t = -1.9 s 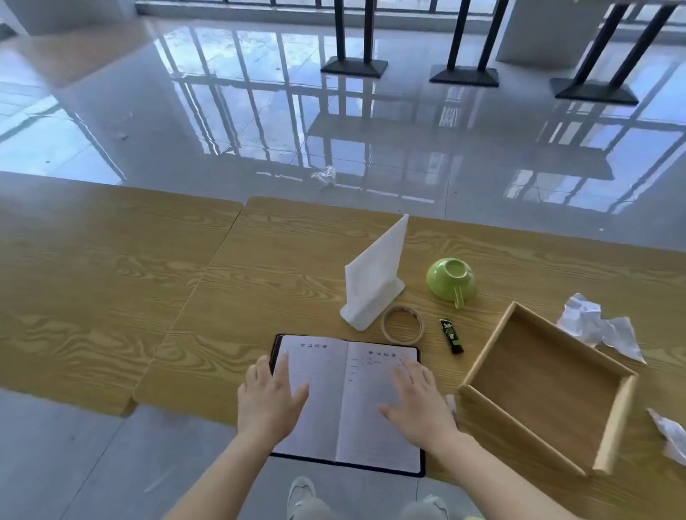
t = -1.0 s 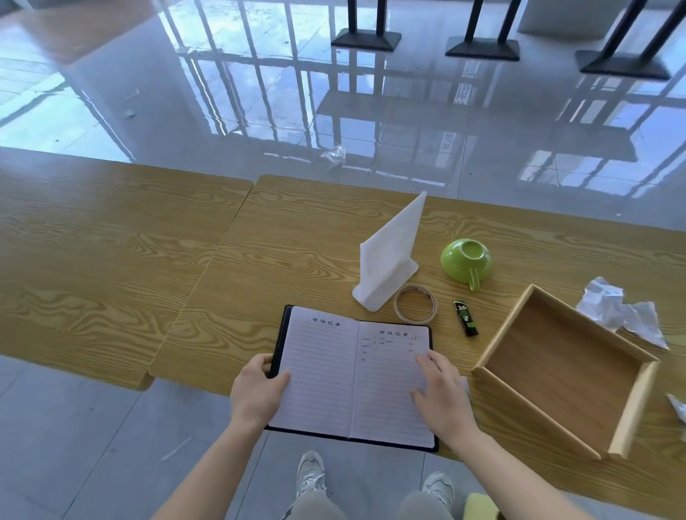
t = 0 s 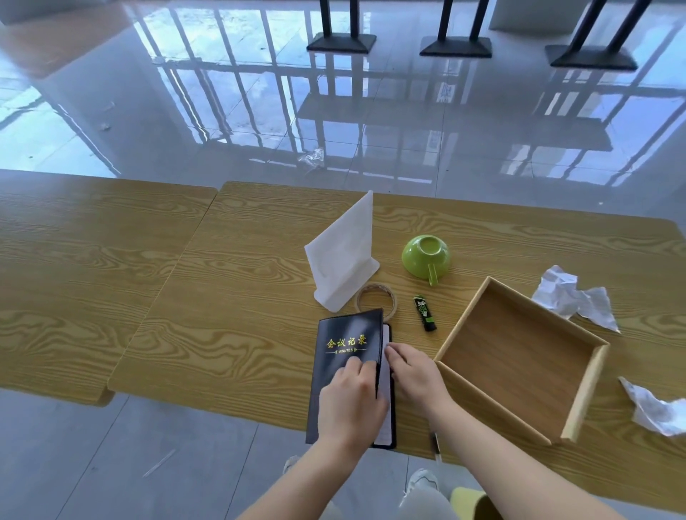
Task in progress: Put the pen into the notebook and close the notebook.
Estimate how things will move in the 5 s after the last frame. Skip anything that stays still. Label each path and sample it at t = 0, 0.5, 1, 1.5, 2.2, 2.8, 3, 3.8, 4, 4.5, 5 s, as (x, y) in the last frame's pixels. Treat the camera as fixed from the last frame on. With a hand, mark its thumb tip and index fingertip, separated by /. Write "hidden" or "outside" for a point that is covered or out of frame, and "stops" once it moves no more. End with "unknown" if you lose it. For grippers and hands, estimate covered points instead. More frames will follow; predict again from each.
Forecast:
black notebook: (350, 377) (353, 380) (356, 379) (351, 378) (352, 378) (353, 376) (351, 380) (322, 381) (324, 380) (347, 380) (347, 376)
pen: (434, 440) (434, 440) (428, 396) (420, 398) (421, 394) (419, 398) (397, 401) (317, 377) hidden hidden hidden
left hand: (375, 383)/(373, 372) (395, 414)/(385, 389) (374, 455)/(369, 392) (357, 443)/(363, 393) (389, 388)/(370, 348) (356, 376)/(355, 351) (323, 371)/(339, 343) (281, 364)/(284, 327) (292, 365)/(296, 329) (332, 370)/(329, 336) (388, 393)/(375, 359)
right hand: (388, 347)/(383, 346) (392, 361)/(390, 340) (422, 407)/(423, 397) (422, 404)/(419, 397) (421, 403)/(419, 393) (417, 398)/(413, 389) (391, 382)/(390, 371) (332, 365)/(325, 356) (341, 370)/(331, 358) (388, 367)/(383, 358) (398, 347)/(386, 363)

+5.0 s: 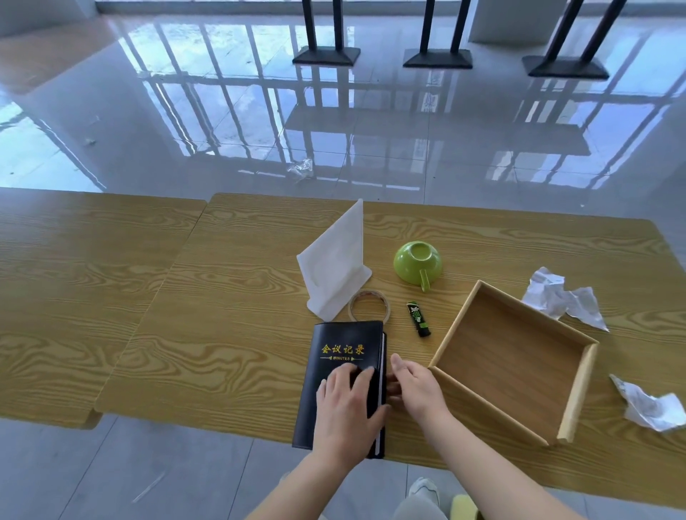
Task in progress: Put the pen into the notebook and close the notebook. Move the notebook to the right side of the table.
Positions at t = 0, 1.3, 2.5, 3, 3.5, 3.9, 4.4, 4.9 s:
black notebook: (343, 386) (347, 389) (376, 372) (466, 337) (536, 321) (635, 324) outside outside
left hand: (385, 401)/(370, 367) (339, 403)/(327, 358) (368, 390)/(353, 343) (449, 352)/(433, 302) (514, 334)/(512, 285) (607, 338)/(606, 293) outside/(680, 304) (683, 350)/(661, 301)
right hand: (393, 354)/(382, 371) (368, 386)/(388, 378) (401, 366)/(413, 357) (485, 334)/(496, 327) (558, 332)/(575, 331) (656, 342)/(667, 344) outside outside

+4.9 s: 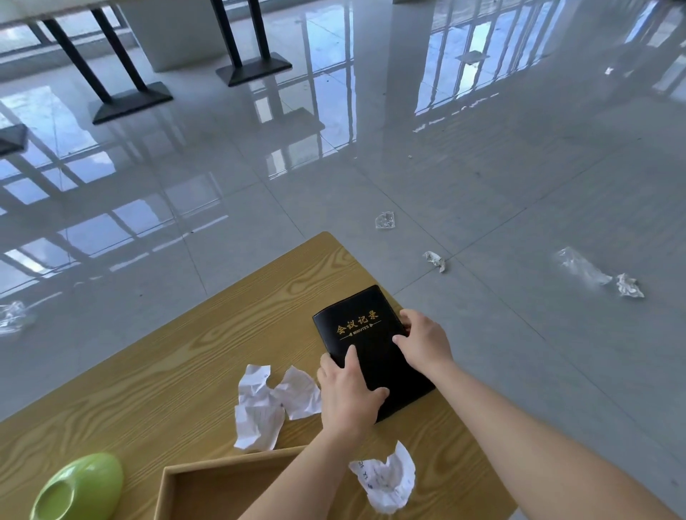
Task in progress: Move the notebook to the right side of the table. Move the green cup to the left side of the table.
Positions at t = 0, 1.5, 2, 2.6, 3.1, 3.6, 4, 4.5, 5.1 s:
black notebook: (372, 350) (355, 317) (355, 317) (356, 316) (360, 314) (366, 306) stops
left hand: (384, 384)/(349, 340) (383, 372)/(365, 319) (383, 371)/(365, 317) (385, 368)/(364, 318) (339, 367)/(323, 327) (264, 426)/(237, 379) (168, 518)/(130, 468) outside outside
right hand: (396, 335)/(402, 310) (391, 333)/(381, 307) (392, 333)/(382, 307) (390, 334)/(382, 307) (366, 346)/(360, 314) (299, 401)/(289, 360) (215, 459)/(204, 415) outside/(106, 490) outside

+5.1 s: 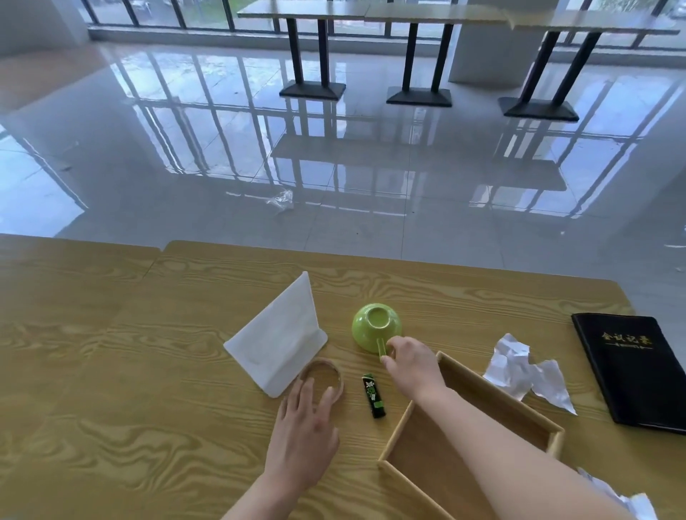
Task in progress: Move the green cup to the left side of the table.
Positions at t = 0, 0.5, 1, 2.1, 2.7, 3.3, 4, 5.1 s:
green cup: (376, 327) (375, 327) (376, 321) (224, 458) (103, 438) (80, 404) (75, 408) (68, 407)
left hand: (336, 430)/(330, 387) (311, 453)/(282, 431) (310, 459)/(283, 428) (193, 488)/(214, 481) (66, 464)/(87, 452) (47, 426)/(65, 417) (96, 448)/(44, 429) (58, 448)/(50, 447)
right hand: (382, 354)/(389, 351) (373, 349)/(386, 349) (384, 340)/(387, 346) (271, 450)/(260, 452) (182, 456)/(195, 415) (181, 454)/(195, 415) (184, 457)/(198, 417) (186, 458)/(198, 416)

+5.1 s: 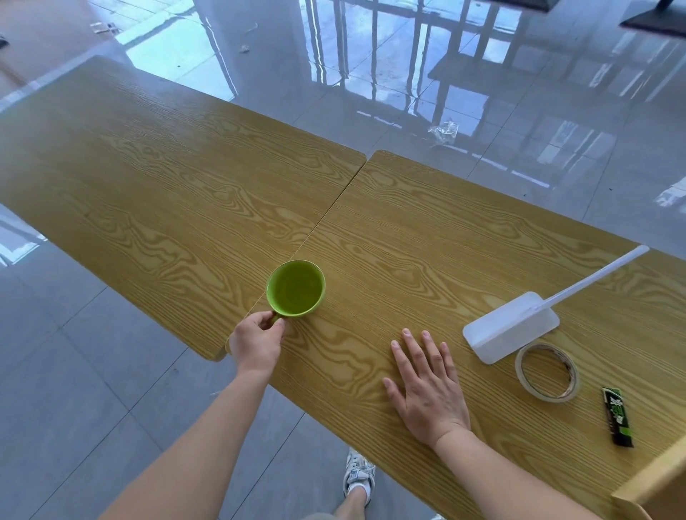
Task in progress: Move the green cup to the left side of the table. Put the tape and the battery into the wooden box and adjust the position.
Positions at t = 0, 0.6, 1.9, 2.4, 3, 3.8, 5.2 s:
white sign stand: (536, 310) (536, 310) (536, 310) (536, 305) (520, 309) (482, 254) (396, 171)
tape roll: (548, 372) (548, 372) (548, 372) (548, 372) (548, 372) (509, 301) (424, 216)
black and green battery: (617, 417) (617, 417) (617, 417) (617, 417) (588, 389) (542, 316) (450, 227)
wooden box: (659, 493) (659, 493) (659, 493) outside (627, 468) (589, 382) (505, 277)
left hand: (285, 321)/(276, 315) (283, 318)/(277, 318) (495, 350)/(466, 301) (514, 331)/(510, 339) (513, 357)/(514, 337) (470, 288)/(483, 284) (379, 190)/(381, 183)
right hand: (388, 380)/(398, 344) (388, 380)/(398, 344) (651, 472)/(655, 461) (633, 475)/(654, 491) (558, 436)/(576, 446) (525, 358)/(540, 360) (433, 256)/(444, 255)

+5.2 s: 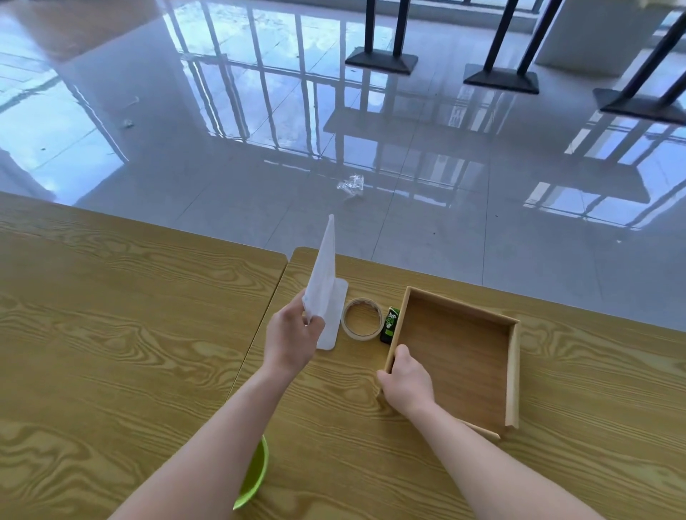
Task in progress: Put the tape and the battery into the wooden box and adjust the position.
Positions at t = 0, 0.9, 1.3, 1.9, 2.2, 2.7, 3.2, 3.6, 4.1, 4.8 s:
white sign stand: (324, 285) (322, 286) (302, 276) (297, 268) (297, 268) (297, 267) (293, 273) (291, 268) stops
black and green battery: (390, 325) (385, 327) (385, 327) (385, 327) (385, 327) (385, 327) (385, 327) (385, 327) (383, 332) (420, 328)
wooden box: (452, 360) (446, 379) stops
left hand: (312, 319)/(312, 310) (305, 292)/(303, 275) (284, 282)/(280, 266) (275, 274)/(271, 259) (275, 274)/(270, 259) (275, 272)/(271, 258) (280, 302)/(264, 285) (342, 346)/(339, 317) (370, 345)/(359, 291) (384, 336)/(359, 295)
right hand: (383, 368)/(393, 366) (311, 222)/(327, 206) (291, 211)/(303, 223) (286, 205)/(298, 218) (286, 205)/(295, 218) (286, 202)/(294, 214) (306, 215)/(319, 224) (374, 312)/(377, 295) (380, 337)/(387, 300) (416, 338)/(417, 308)

